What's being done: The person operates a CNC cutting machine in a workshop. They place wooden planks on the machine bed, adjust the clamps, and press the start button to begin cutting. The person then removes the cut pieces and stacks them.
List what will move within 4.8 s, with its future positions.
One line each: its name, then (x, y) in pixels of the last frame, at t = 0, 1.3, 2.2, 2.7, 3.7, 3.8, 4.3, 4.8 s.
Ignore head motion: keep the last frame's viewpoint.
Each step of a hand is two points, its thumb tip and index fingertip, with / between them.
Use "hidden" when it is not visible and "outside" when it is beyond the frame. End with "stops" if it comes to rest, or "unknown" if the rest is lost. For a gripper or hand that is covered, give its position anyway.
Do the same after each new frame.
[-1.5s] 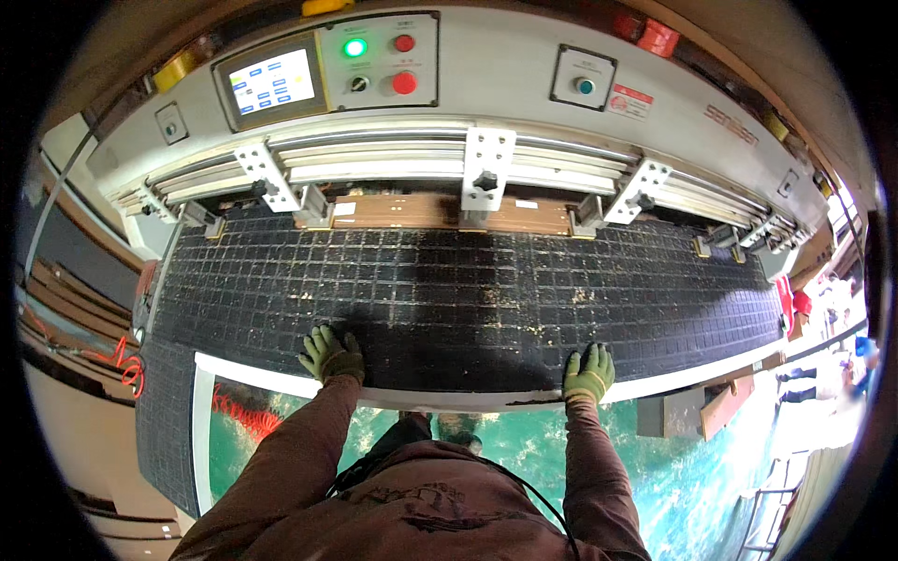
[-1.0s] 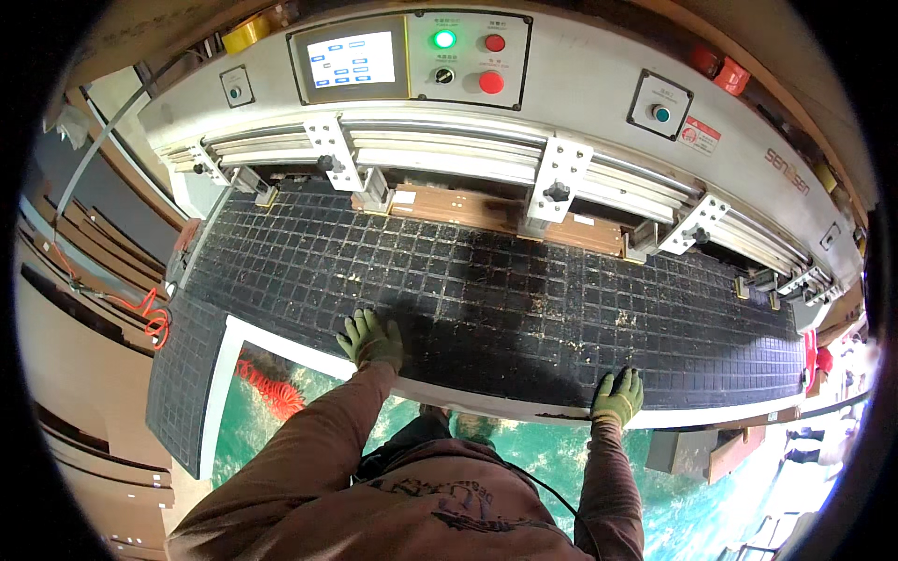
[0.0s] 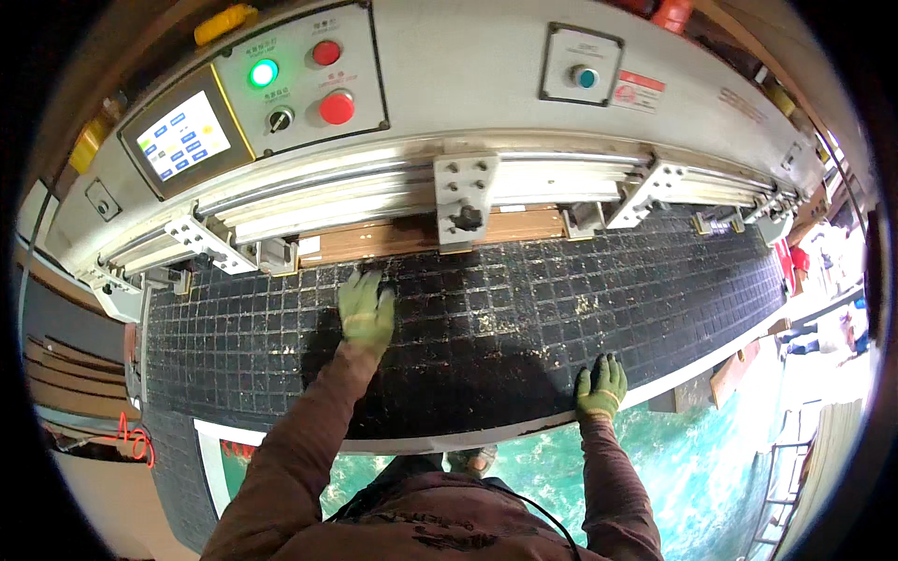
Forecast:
long brown wooden plank: hidden (431, 309) (387, 355) (229, 282) (404, 329) (412, 315) (424, 274) (433, 238)
long brown wooden plank: (428, 224) (438, 319) (443, 329) stops
long brown wooden plank: (428, 240) (442, 329) hidden hidden hidden hidden hidden hidden
left hand: (389, 294)/(379, 274) (420, 325)/(402, 297) (432, 368)/(414, 357) (381, 430)/(357, 437) (345, 349)/(351, 316) (360, 328)/(371, 296) (391, 302)/(391, 260) (398, 259)/(393, 247)
right hand: (585, 374)/(605, 357) (582, 370)/(602, 354) (521, 387)/(544, 342) (448, 345)/(460, 325) (545, 369)/(559, 347) (554, 355)/(570, 338) stops

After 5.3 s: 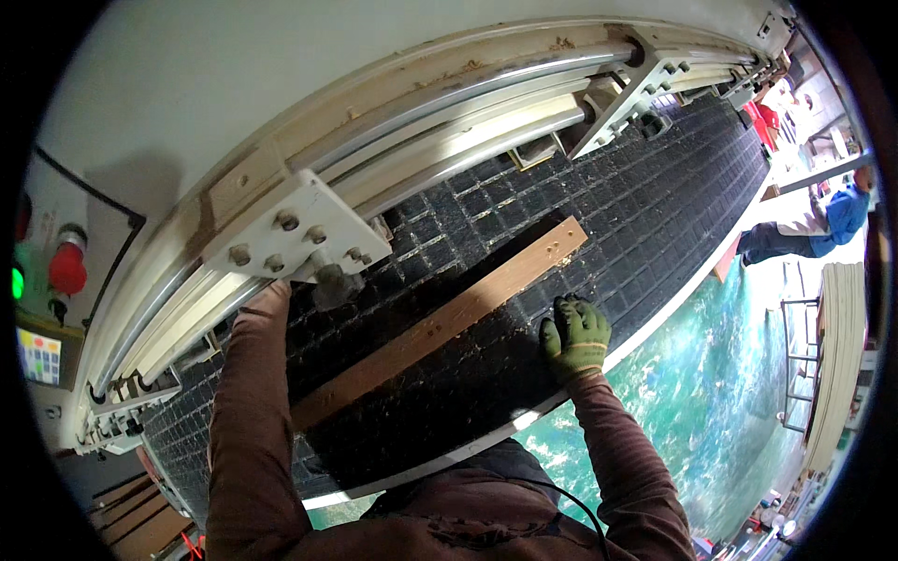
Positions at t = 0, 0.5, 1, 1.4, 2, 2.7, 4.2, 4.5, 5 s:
long brown wooden plank: (432, 332) (413, 336) (372, 303) (341, 255) (356, 224) (337, 241) (344, 240) hidden hidden
long brown wooden plank: hidden hidden (407, 337) (407, 337) (407, 337) (407, 337) (353, 255) (344, 244) (351, 246)
left hand: (317, 259)/(309, 240) (381, 361)/(358, 321) (351, 344)/(333, 302) (328, 288)/(313, 248) (315, 274)/(305, 237) (341, 280)/(309, 255) (331, 290)/(315, 254) (319, 271)/(304, 253) (325, 266)/(304, 254)

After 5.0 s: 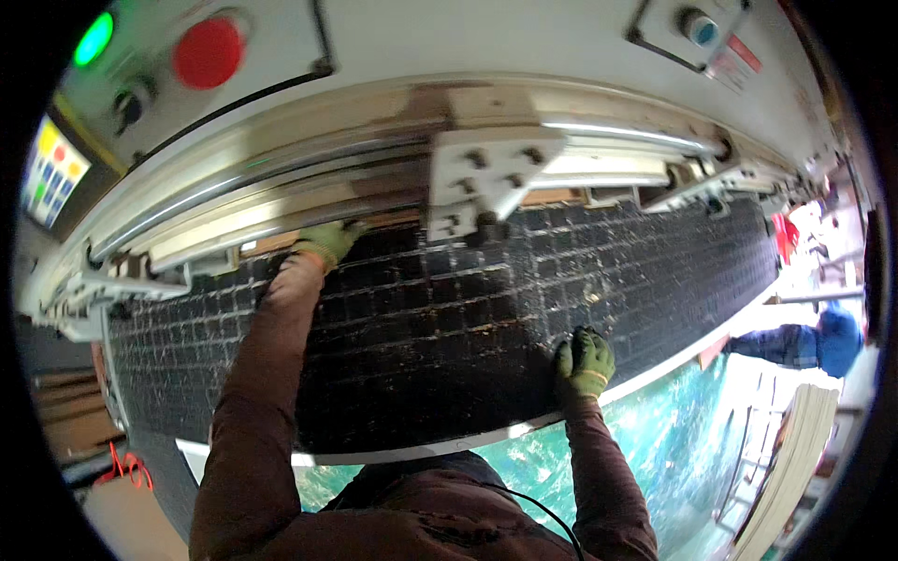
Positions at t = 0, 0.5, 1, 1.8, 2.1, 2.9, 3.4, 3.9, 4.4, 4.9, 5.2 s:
long brown wooden plank: (400, 219) (402, 213) (401, 214) (413, 208) (416, 210) (417, 208) (402, 203) (405, 202) (410, 208) (444, 205) (444, 205)
left hand: (372, 227)/(352, 209) (381, 219)/(368, 199) (389, 216)/(376, 189) (364, 221)/(353, 206) (365, 233)/(357, 205) (362, 233)/(368, 197) (348, 221)/(345, 198) (371, 224)/(369, 195) (369, 243)/(359, 210) (319, 363)/(295, 347) (308, 351)/(279, 347)
right hand: (565, 348)/(582, 333) (574, 344)/(589, 331) (574, 345)/(589, 332) (562, 349)/(578, 334) (563, 350)/(579, 334) (595, 328)/(619, 302) (627, 74)/(664, 32) (673, 128)/(701, 87) (573, 358)/(593, 339) (557, 358)/(581, 340) (563, 354)/(584, 330)

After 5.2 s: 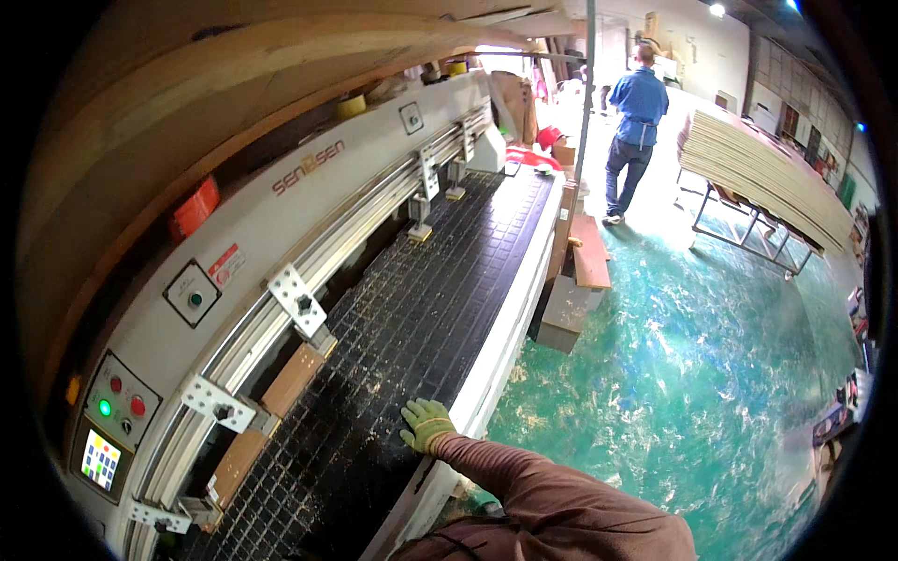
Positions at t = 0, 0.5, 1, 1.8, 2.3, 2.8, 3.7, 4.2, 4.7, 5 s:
left hand: (295, 547)/(280, 555) (303, 553)/outside (307, 549)/(287, 560) (300, 553)/outside (301, 550)/outside (301, 556)/outside outside (302, 554)/outside stops
right hand: (402, 429)/(405, 405) (410, 409)/(421, 386) stops

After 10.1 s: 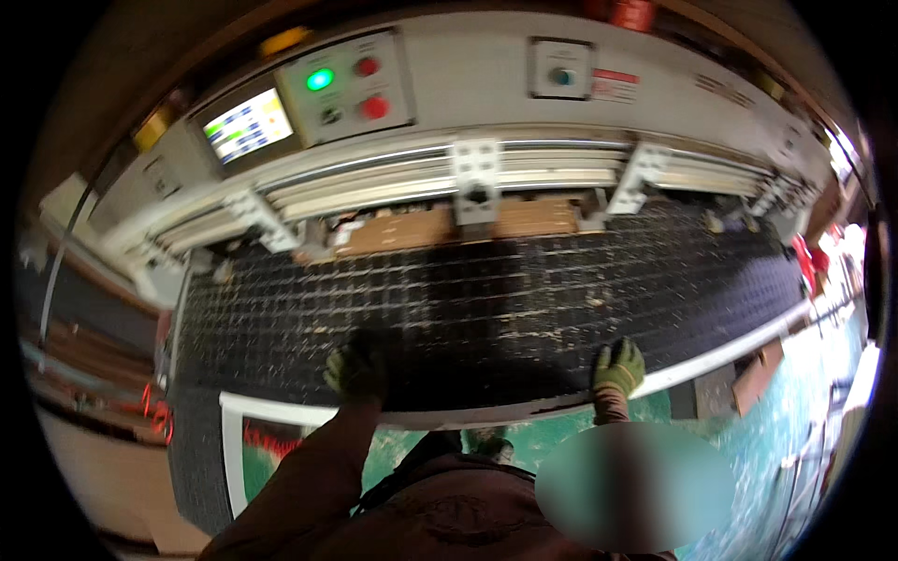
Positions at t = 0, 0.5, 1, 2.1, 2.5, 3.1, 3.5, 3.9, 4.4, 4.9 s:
long brown wooden plank: hidden (444, 214) (444, 214) (444, 214) (444, 214) (444, 214) (444, 214) (444, 214) (451, 231) (448, 252)
long brown wooden plank: hidden (444, 224) (444, 224) (444, 224) (444, 224) (444, 224) (444, 224) (444, 224) (451, 239) (450, 262)
long brown wooden plank: (456, 227) (456, 227) (456, 227) (456, 227) (456, 227) (456, 227) (456, 227) (456, 227) (452, 248) (454, 273)
left hand: (371, 358)/(344, 348) (379, 356)/(348, 349) (379, 357)/(347, 349) (362, 345)/(338, 341) (374, 344)/(348, 338) (370, 354)/(344, 349) (369, 358)/(340, 351) (379, 361)/(351, 347) (432, 232)/(415, 219) (443, 287)/(428, 249)

